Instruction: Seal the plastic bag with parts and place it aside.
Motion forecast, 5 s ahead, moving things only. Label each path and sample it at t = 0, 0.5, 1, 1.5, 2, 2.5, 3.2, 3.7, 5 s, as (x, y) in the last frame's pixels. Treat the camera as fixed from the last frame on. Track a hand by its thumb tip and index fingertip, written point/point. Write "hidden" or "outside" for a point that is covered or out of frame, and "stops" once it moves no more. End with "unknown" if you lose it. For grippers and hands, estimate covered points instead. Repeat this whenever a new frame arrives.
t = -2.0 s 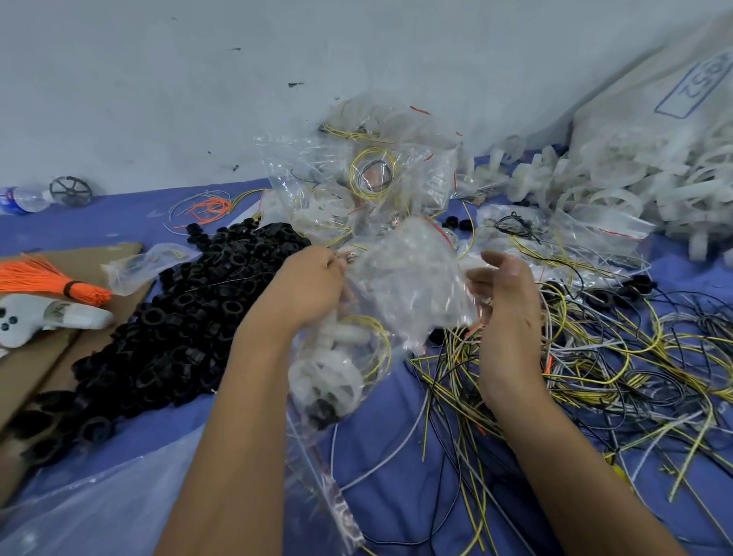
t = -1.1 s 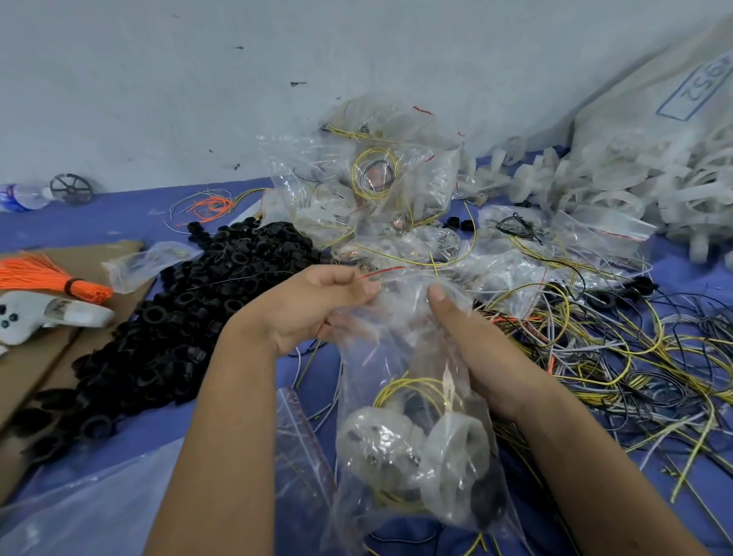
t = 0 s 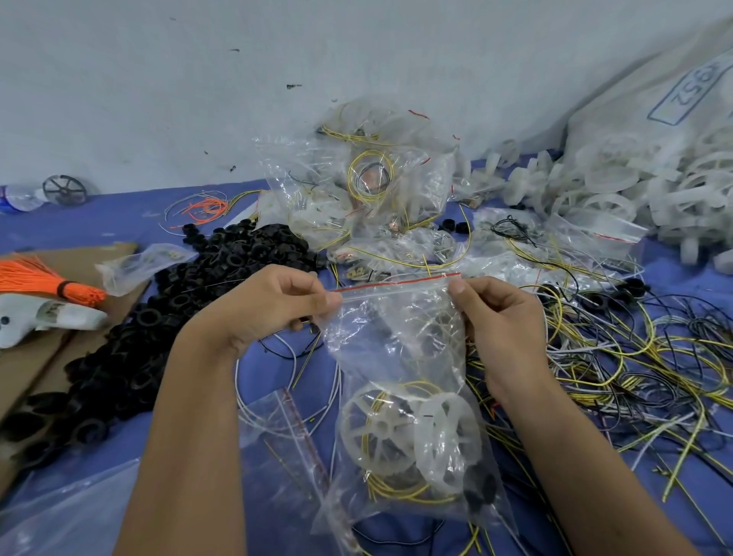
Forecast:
clear zip bag with white wheels and yellow wire: (408, 410) (408, 419) (409, 419) (395, 404) (398, 436) stops
left hand: (345, 301)/(332, 317) (401, 303)/(382, 300) (414, 306)/(407, 305) (372, 278)/(368, 277) (412, 316)/(405, 306) (409, 312)/(407, 297) (409, 308)/(406, 307) (398, 310)/(398, 309) (398, 312)/(397, 311)
right hand: (452, 282)/(447, 293) (425, 294)/(418, 302) (425, 296)/(427, 302) (399, 342)/(411, 359) (420, 302)/(416, 311) (422, 303)/(422, 315) (424, 301)/(422, 308) (421, 301)/(421, 308) (413, 306)/(413, 304)

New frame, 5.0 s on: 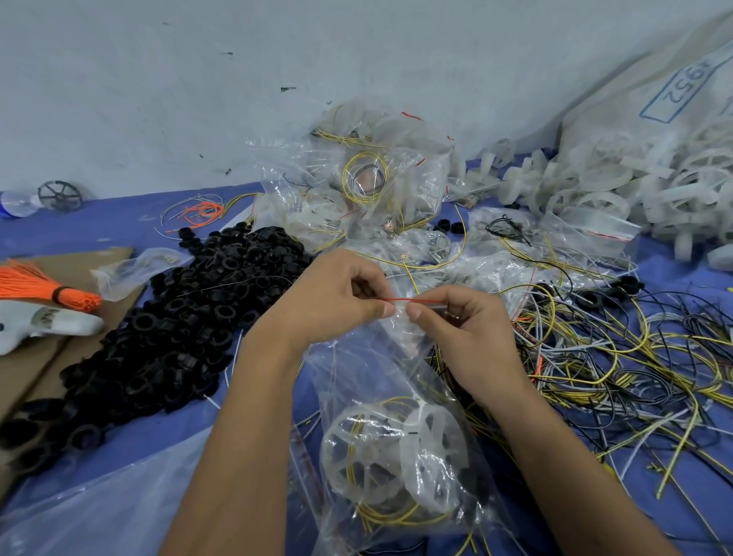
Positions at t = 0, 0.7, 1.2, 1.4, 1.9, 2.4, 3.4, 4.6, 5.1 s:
left hand: (392, 313)/(391, 312) (383, 308)/(380, 310) (390, 314)/(383, 317) (383, 310)/(380, 310) (387, 322)/(387, 320) (375, 322)/(371, 320) (378, 319)/(376, 314) (379, 315)/(373, 310) (389, 320)/(383, 317)
right hand: (407, 306)/(407, 305) (416, 299)/(414, 304) (403, 314)/(400, 309) (411, 310)/(414, 309) (396, 323)/(398, 322) (397, 321)/(398, 323) (398, 320)/(400, 322) (399, 318)/(403, 319) (389, 319)/(395, 325)

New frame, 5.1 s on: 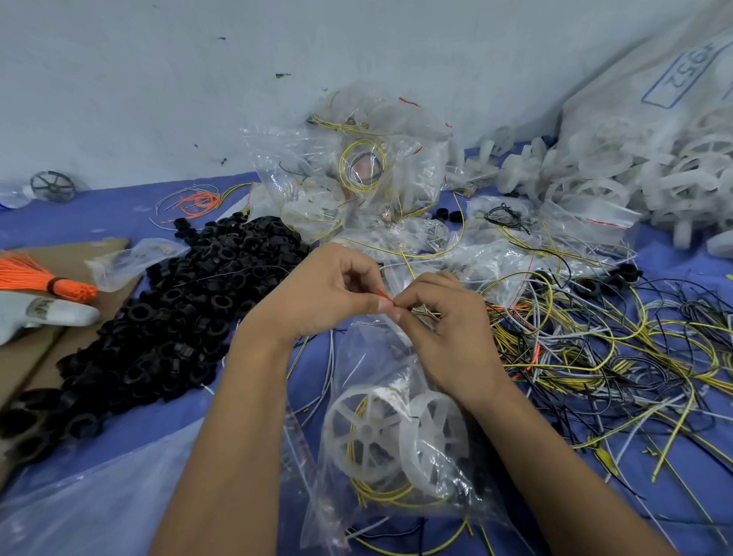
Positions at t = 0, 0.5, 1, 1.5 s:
clear zip bag with white wheels and yellow wire: (395, 422) (392, 412) (369, 216) (393, 181)
left hand: (386, 309)/(380, 305) (369, 259)/(363, 261) (260, 209)/(312, 237) (326, 241)/(334, 264)
right hand: (386, 307)/(392, 313) (374, 401)/(362, 357) (391, 188)/(392, 187) (360, 196)/(364, 160)

